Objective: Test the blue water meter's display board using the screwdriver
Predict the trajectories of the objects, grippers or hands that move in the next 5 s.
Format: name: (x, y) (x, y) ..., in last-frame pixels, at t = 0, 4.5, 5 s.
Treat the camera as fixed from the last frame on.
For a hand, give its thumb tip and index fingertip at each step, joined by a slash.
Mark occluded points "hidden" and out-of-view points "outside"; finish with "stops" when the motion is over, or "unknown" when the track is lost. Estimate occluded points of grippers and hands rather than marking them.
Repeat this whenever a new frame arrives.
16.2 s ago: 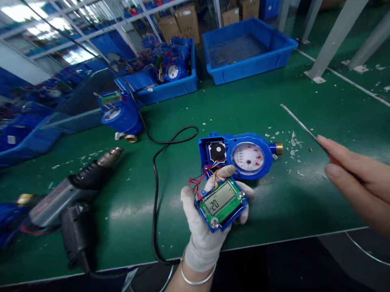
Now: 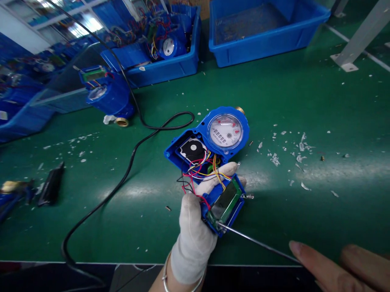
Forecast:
left hand: (189, 188)/(233, 171) (197, 180)/(230, 170) (206, 177)/(234, 170)

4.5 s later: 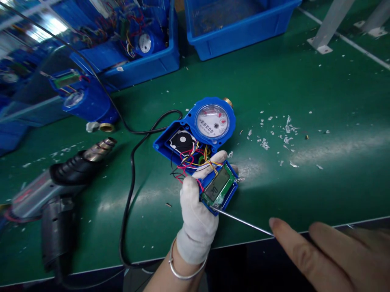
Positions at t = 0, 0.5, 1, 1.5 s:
left hand: (188, 171)/(221, 159) (197, 167)/(225, 159) (191, 168)/(224, 159) (192, 171)/(223, 160)

